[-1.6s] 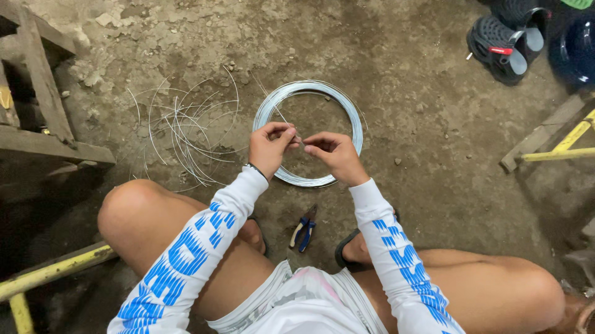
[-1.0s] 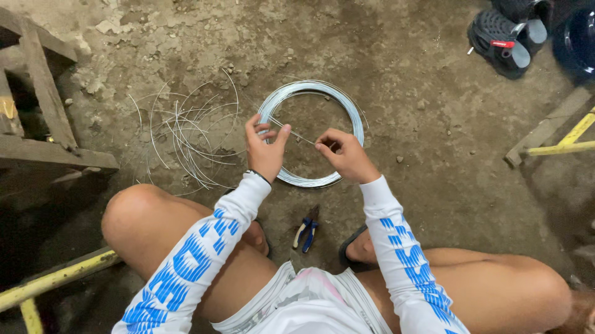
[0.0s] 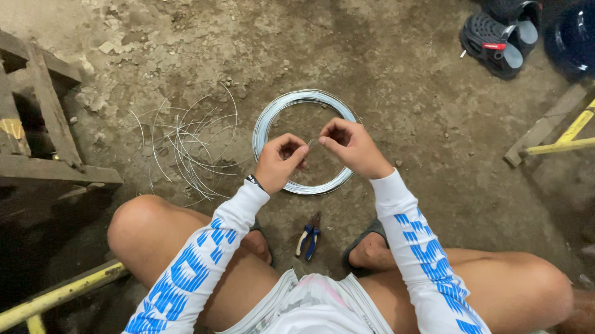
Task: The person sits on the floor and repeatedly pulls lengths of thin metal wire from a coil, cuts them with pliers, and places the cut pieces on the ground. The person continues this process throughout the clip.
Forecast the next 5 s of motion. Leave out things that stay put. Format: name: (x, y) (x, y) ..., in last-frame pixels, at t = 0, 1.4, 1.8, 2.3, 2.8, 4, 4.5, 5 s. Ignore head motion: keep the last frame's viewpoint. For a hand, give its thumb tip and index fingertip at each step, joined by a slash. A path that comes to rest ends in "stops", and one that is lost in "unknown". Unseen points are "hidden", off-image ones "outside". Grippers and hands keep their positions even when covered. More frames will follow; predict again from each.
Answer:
thin folded metal wire: (311, 142) (307, 140) (306, 141) (307, 141) (310, 150) (292, 121) (273, 114) (281, 116)
left hand: (307, 150)/(306, 151) (304, 147)/(302, 148) (303, 147)/(303, 148) (304, 147)/(303, 148) (307, 155)/(306, 156) (306, 150)/(307, 143) (291, 127)/(293, 126) (277, 117)/(280, 117)
right hand: (320, 140)/(322, 140) (318, 143)/(313, 136) (316, 145)/(310, 138) (317, 144)/(312, 137) (316, 151)/(314, 146) (315, 132)/(314, 134) (300, 132)/(299, 132) (311, 148)/(310, 148)

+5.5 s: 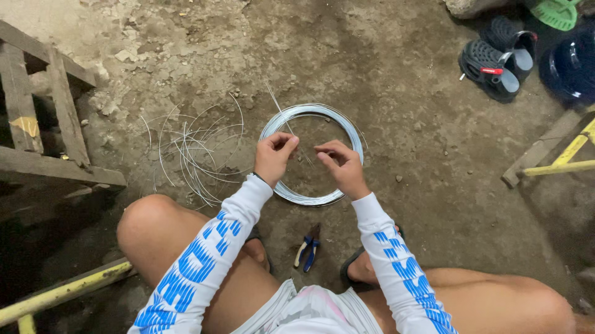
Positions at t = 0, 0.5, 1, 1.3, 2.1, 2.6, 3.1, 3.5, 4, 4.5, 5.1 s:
thin folded metal wire: (288, 126) (298, 124) (301, 128) (310, 123) (297, 136) (314, 135) (304, 134) (305, 133) (305, 134) (303, 139) (307, 141)
left hand: (296, 140)/(297, 141) (309, 148)/(309, 149) (304, 137)/(305, 137) (314, 149)/(314, 149) (299, 138)/(300, 137) (313, 152)/(314, 151) (303, 140)/(304, 140) (303, 140)/(305, 139) (301, 140)/(304, 139) (300, 145)/(301, 145) (304, 147)/(305, 147)
right hand: (319, 157)/(316, 150) (312, 156)/(313, 155) (319, 174)/(320, 170) (319, 160)/(318, 155) (309, 179)/(310, 178) (312, 166)/(313, 166) (305, 175)/(308, 174) (302, 176)/(305, 177) (300, 176)/(304, 175) (322, 202)/(328, 206) (302, 248)/(327, 241)

